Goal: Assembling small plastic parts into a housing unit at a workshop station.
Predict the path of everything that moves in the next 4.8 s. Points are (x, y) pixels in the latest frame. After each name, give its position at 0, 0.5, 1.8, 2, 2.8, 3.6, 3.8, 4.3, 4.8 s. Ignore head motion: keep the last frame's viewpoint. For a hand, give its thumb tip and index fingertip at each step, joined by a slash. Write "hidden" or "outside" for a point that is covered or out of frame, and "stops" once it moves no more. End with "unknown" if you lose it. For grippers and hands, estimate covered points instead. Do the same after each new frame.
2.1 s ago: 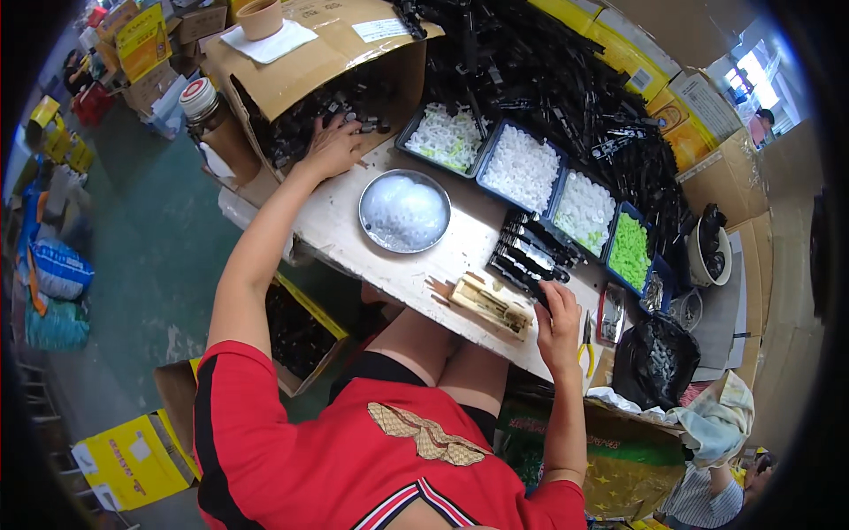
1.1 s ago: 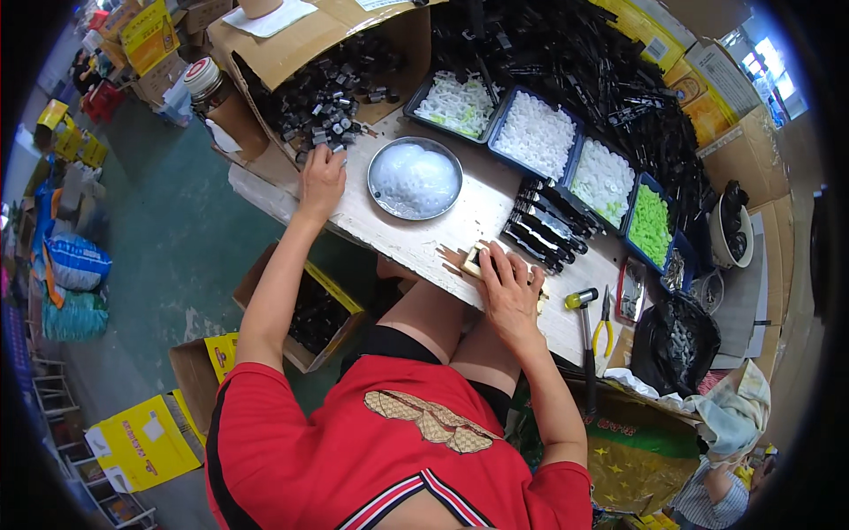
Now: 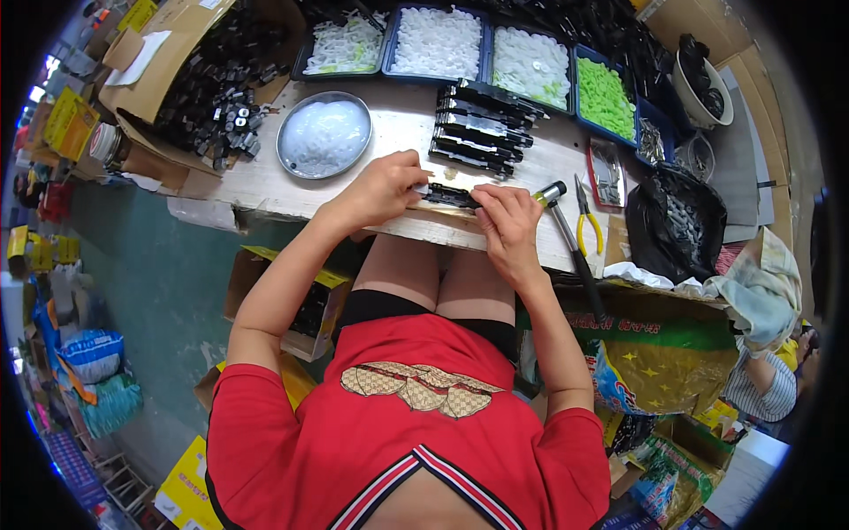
small white plastic gear: hidden hidden hidden (433, 44) (449, 203) (443, 200) (447, 196) (434, 192) hidden
left hand: (416, 195)/(425, 182) (415, 188)/(411, 186) (442, 49)/(433, 42) (452, 36)/(444, 38) (445, 208)/(452, 181) (438, 206)/(445, 190) (435, 193)/(438, 178) (426, 188)/(430, 176) (428, 195)/(427, 183)
right hand: (480, 212)/(477, 194) (473, 207)/(470, 192) (601, 182)/(601, 177) (605, 181)/(602, 178) (484, 196)/(480, 193) (452, 208)/(456, 202) (461, 196)/(464, 195) (448, 190)/(447, 188) (446, 191)/(445, 185)

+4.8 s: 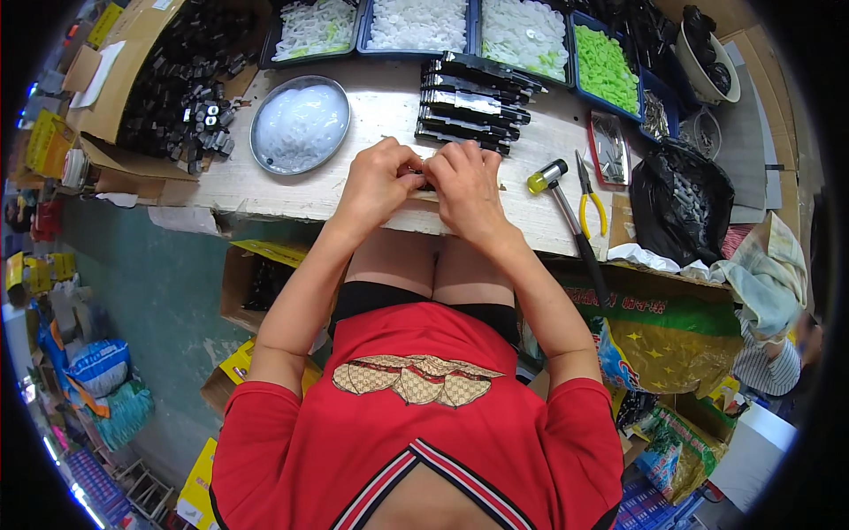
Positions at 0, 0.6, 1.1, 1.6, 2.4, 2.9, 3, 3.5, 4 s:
small white plastic gear: hidden hidden hidden (532, 48) (447, 199) (440, 183) (440, 180) (429, 179) hidden
left hand: (418, 181)/(416, 167) (476, 80)/(467, 74) (514, 51)/(516, 50) (527, 49)/(533, 51) (437, 209)/(434, 197) (430, 195)/(434, 187) (428, 190)/(432, 183) (425, 193)/(427, 170) (424, 190)/(425, 174)
right hand: (437, 174)/(435, 168) (620, 174)/(621, 170) (614, 167)/(611, 164) (623, 161)/(622, 159) (453, 173)/(450, 178) (450, 182)/(449, 174) (455, 191)/(455, 184) (448, 187)/(449, 181) (452, 196)/(441, 182)

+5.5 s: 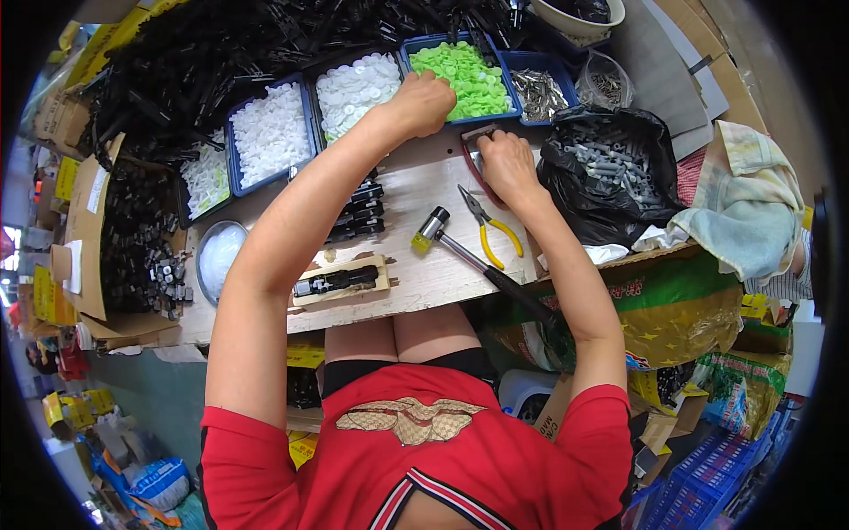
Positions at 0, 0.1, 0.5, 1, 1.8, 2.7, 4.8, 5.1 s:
small green plastic gear: hidden hidden (421, 131) (338, 288) (332, 309) (327, 292) (333, 280) (333, 280)
left hand: (434, 111)/(434, 108) (441, 109)/(437, 107) (415, 128)/(424, 115) (330, 289)/(337, 274) (329, 310)/(329, 301) (327, 297)/(322, 287) (296, 246)/(293, 236) (222, 190)/(220, 180)
right hand: (487, 152)/(485, 149) (493, 153)/(492, 153) (510, 161)/(506, 156) (422, 232)/(416, 230) (352, 291)/(341, 293) (344, 295)/(336, 290) (623, 175)/(618, 157) (620, 176)/(609, 157)

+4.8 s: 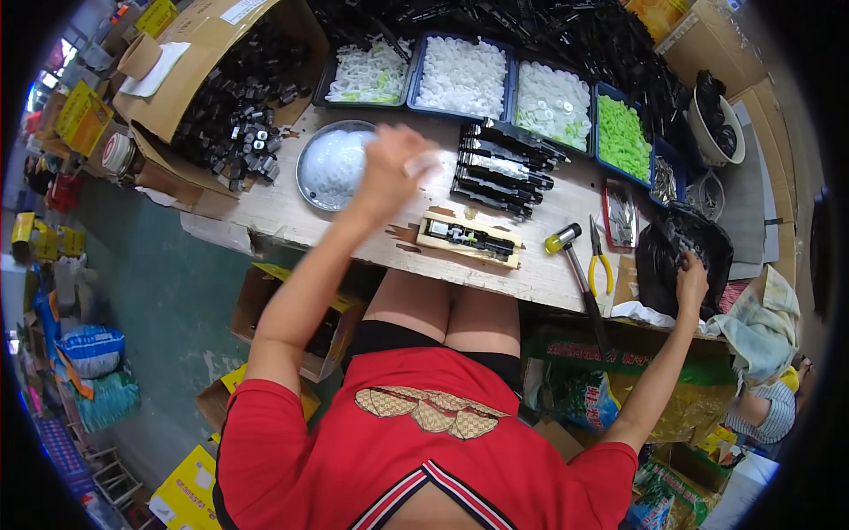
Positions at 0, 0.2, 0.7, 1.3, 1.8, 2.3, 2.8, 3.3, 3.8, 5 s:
small white plastic piece: hidden hidden (357, 67) (322, 156) (320, 187) (327, 187) (326, 176) (420, 207) (434, 214) hidden
gray plastic plunger: hidden hidden hidden hidden hidden (680, 246) (572, 240) (457, 238) (467, 235) (501, 243)
left hand: (440, 187)/(441, 176) (367, 94)/(368, 85) (358, 53)/(359, 55) (320, 158)/(321, 156) (316, 193)/(317, 182) (326, 188)/(326, 185) (326, 181)/(326, 176) (409, 205)/(415, 199) (428, 212)/(432, 205) (463, 244)/(466, 227)
right hand: (685, 269)/(687, 254) (684, 269)/(683, 251) (680, 254)/(683, 247) (692, 257)/(697, 252) (694, 261)/(702, 257) (678, 247)/(686, 244) (574, 250)/(578, 236) (464, 249)/(467, 234) (472, 247)/(475, 233) (513, 253)/(518, 246)

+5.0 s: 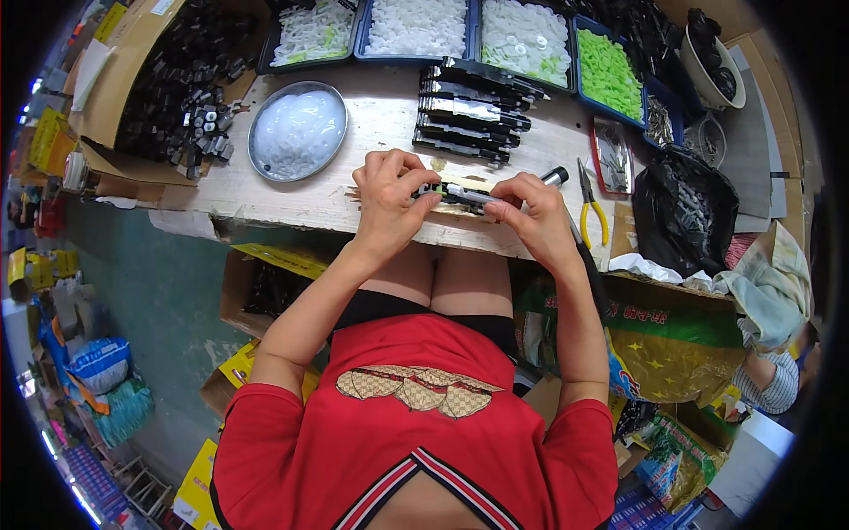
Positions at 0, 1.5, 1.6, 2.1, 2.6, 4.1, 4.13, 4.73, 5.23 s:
black plastic housing half: (454, 197) (460, 194) (455, 192) (458, 191) (463, 190) (423, 192) (427, 193) (450, 200) (454, 199)
black plastic housing cover: hidden hidden hidden (636, 60) (526, 172) (429, 187) (433, 188) (452, 191) (456, 190)
yellow-tipped mallet: (576, 232) (576, 232) (576, 232) (576, 232) (576, 232) (576, 232) (576, 232) (561, 218) (540, 228)
left hand: (434, 200)/(436, 181) (433, 201)/(429, 196) (429, 202)/(424, 198) (425, 210)/(424, 202) (456, 232)/(453, 189) (397, 197)/(411, 159) (398, 198)/(413, 160) (391, 198)/(436, 185) (393, 196)/(442, 190)
right hand: (492, 206)/(497, 197) (478, 197)/(495, 191) (479, 197)/(495, 190) (639, 66)/(641, 68) (567, 177)/(562, 155) (468, 198)/(460, 167) (479, 196)/(475, 165) (555, 211)/(562, 200) (507, 210)/(514, 195)

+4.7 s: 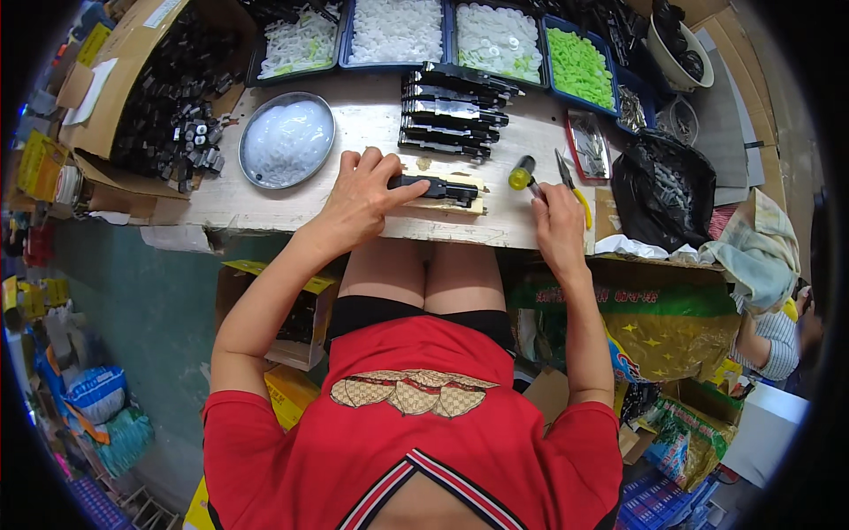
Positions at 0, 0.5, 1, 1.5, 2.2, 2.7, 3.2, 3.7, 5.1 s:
black plastic housing half: (438, 193) (441, 193) (438, 194) (436, 194) (421, 191) (406, 185) (446, 167) (483, 82) hidden
black plastic housing cover: (438, 188) (441, 187) (436, 189) (433, 189) (421, 186) (405, 181) (445, 161) (483, 77) hidden
yellow-tipped mallet: (544, 207) (525, 213) (512, 229) (512, 226) (481, 193) (459, 182) (561, 212) (549, 210) hidden
left hand: (380, 199)/(423, 183) (382, 198)/(428, 188) (385, 197)/(427, 194) (387, 197)/(424, 193) (392, 194)/(407, 154) (425, 235)/(438, 210) (411, 172)/(429, 159) (443, 101)/(465, 91) (238, 184)/(229, 172)
right hand: (538, 201)/(543, 190) (492, 199)/(498, 185) (479, 217)/(484, 199) (489, 214)/(482, 194) (456, 184)/(455, 172) (420, 174)/(422, 161) (548, 196)/(546, 174) (558, 121)/(551, 108) (414, 204)/(408, 168)

